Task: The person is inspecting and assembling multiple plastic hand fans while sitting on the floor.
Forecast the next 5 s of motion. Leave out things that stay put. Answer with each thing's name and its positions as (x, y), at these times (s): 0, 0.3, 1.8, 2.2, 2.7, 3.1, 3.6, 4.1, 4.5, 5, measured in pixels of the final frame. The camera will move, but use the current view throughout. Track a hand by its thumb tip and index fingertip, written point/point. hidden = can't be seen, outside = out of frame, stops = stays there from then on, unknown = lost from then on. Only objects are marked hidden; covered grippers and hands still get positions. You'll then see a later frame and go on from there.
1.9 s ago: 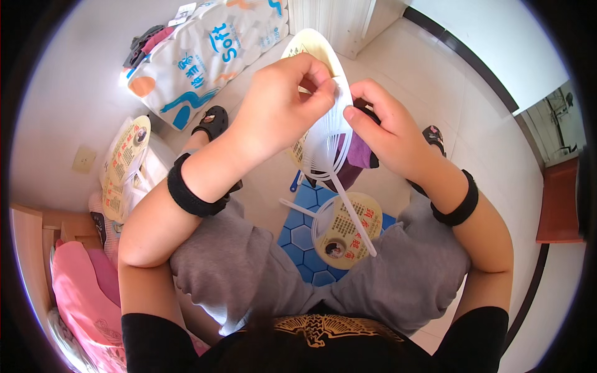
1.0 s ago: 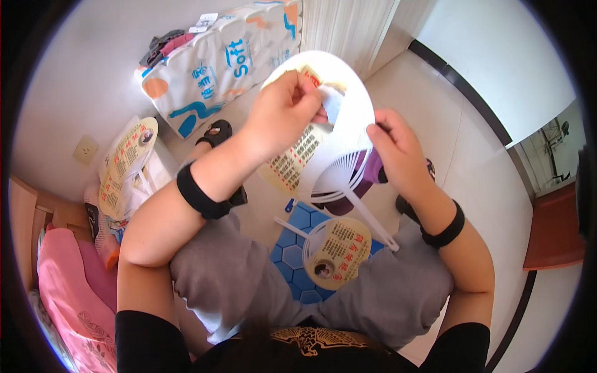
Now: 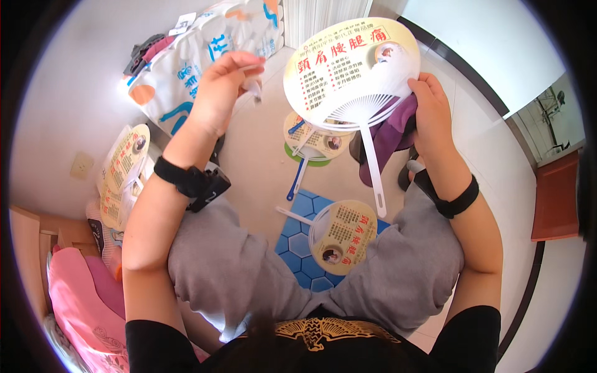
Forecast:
yellow printed fan with white handle: (353, 84) (354, 86) (360, 83) (541, 81) (573, 180) (497, 265) (425, 225) (378, 193) (401, 208) (397, 216)
purple and gray cloth: (387, 140) (375, 151) (372, 146) (523, 173) (483, 363) outside (385, 357) (337, 360) stops
torn paper scrap: (253, 88) (266, 103) (270, 85) (208, 55) (130, 329) (358, 305) (320, 273) (320, 243) (338, 235) (326, 223)
left hand: (247, 68)/(255, 58) (258, 81)/(266, 76) (251, 76)/(257, 71) (193, 48)/(208, 45) (72, 346)/(72, 303) (347, 297)/(363, 293) (317, 261)/(325, 255) (318, 232)/(321, 226) (335, 230)/(340, 222) (321, 219)/(328, 211)
right hand: (410, 78)/(404, 76) (412, 80)/(405, 79) (421, 88)/(415, 83) unknown

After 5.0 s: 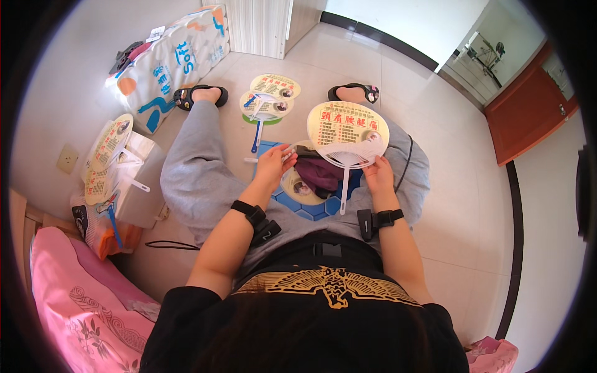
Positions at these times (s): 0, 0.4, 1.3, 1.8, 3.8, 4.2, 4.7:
yellow printed fan with white handle: (348, 139) (348, 141) (347, 142) (299, 132) (331, 124) (311, 134) (314, 135)
torn paper scrap: (288, 153) (295, 158) (294, 153) (315, 131) (303, 140) (318, 129) (332, 137)
left hand: (282, 148)/(287, 143) (291, 150)/(290, 144) (289, 149)/(287, 146) (315, 125)/(314, 119) (302, 137)/(302, 136) (315, 131)/(315, 126) (327, 148)/(325, 137)
right hand: (377, 152)/(375, 148) (377, 153)/(375, 149) (376, 153)/(374, 149) (339, 136)/(331, 132) (370, 130)/(371, 124) (340, 144)/(339, 138) (342, 144)/(349, 137)

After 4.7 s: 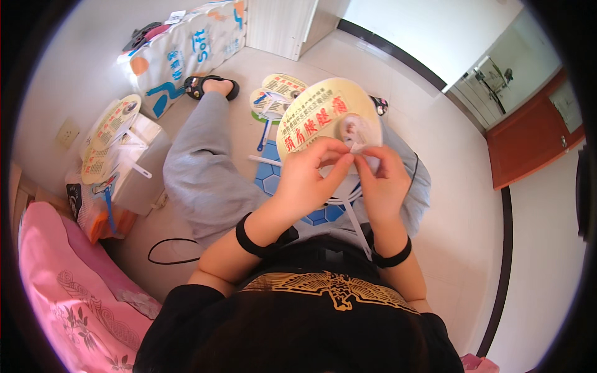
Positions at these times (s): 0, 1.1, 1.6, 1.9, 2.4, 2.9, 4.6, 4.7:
yellow printed fan with white handle: (332, 142) (334, 158) (340, 143) (356, 142) (389, 146) (391, 147) (377, 105) (381, 106)
torn paper scrap: (353, 147) (322, 138) (275, 135) (258, 134) (238, 134) stops
left hand: (344, 156)/(343, 146) (321, 141)/(317, 137) (251, 107)/(252, 104) (249, 104)/(251, 101) (164, 132)/(163, 132) (167, 193)/(165, 191) (311, 113)/(314, 99) (313, 108)/(320, 97)
right hand: (357, 155)/(365, 149) (361, 176)/(375, 171) (382, 158)/(390, 151) (398, 155)/(407, 144) (434, 166)/(445, 155) (439, 171)/(450, 160) (382, 175)/(385, 151) (380, 176)/(374, 157)

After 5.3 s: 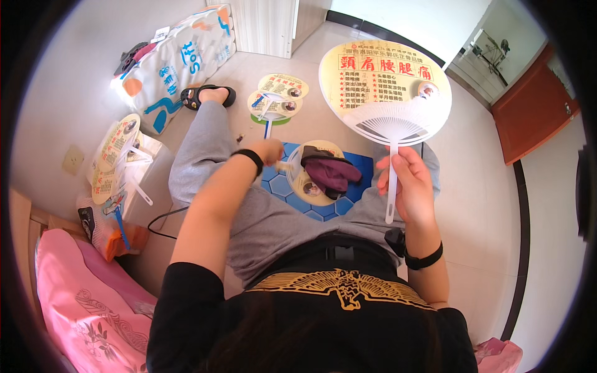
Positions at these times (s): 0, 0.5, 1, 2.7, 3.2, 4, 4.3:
yellow printed fan with white handle: (386, 98) (379, 88) (325, 106) hidden hidden (486, 4) (476, 2)
left hand: (271, 160)/(271, 156) (309, 142)/(313, 125) (307, 151)/(316, 131) unknown
right hand: (395, 152)/(386, 148) (382, 158)/(373, 147) (372, 174)/(375, 167) unknown

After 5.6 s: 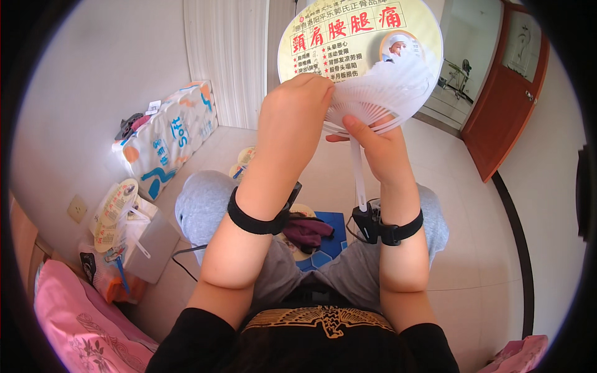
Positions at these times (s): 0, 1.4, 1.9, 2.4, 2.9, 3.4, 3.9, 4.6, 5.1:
left hand: (328, 89)/(327, 83) (320, 82)/(321, 78) (319, 87)/(317, 83) (315, 85)/(310, 81) (321, 83)/(321, 71) (320, 81)/(317, 73) (321, 89)/(323, 75) (321, 89)/(320, 81) (317, 86)/(317, 75)

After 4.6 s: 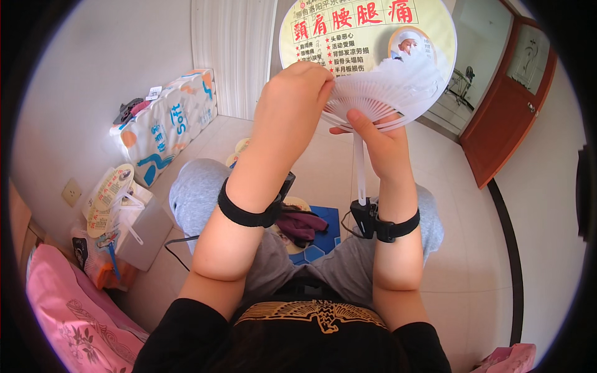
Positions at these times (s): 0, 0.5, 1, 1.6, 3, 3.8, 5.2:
yellow printed fan with white handle: (366, 58) (364, 56) (355, 60) (349, 65) (369, 55) (372, 58) (375, 56)
left hand: (329, 81)/(329, 73) (325, 78)/(326, 67) (316, 80)/(314, 73) (306, 82)/(304, 75) (314, 67)/(307, 64) (312, 66)/(308, 58) (313, 75)/(309, 66)
right hand: (353, 108)/(346, 83) (355, 102)/(348, 78) (339, 107)/(333, 82) (332, 113)/(326, 86) (344, 100)/(339, 73) (355, 95)/(349, 71) (359, 97)/(355, 74)

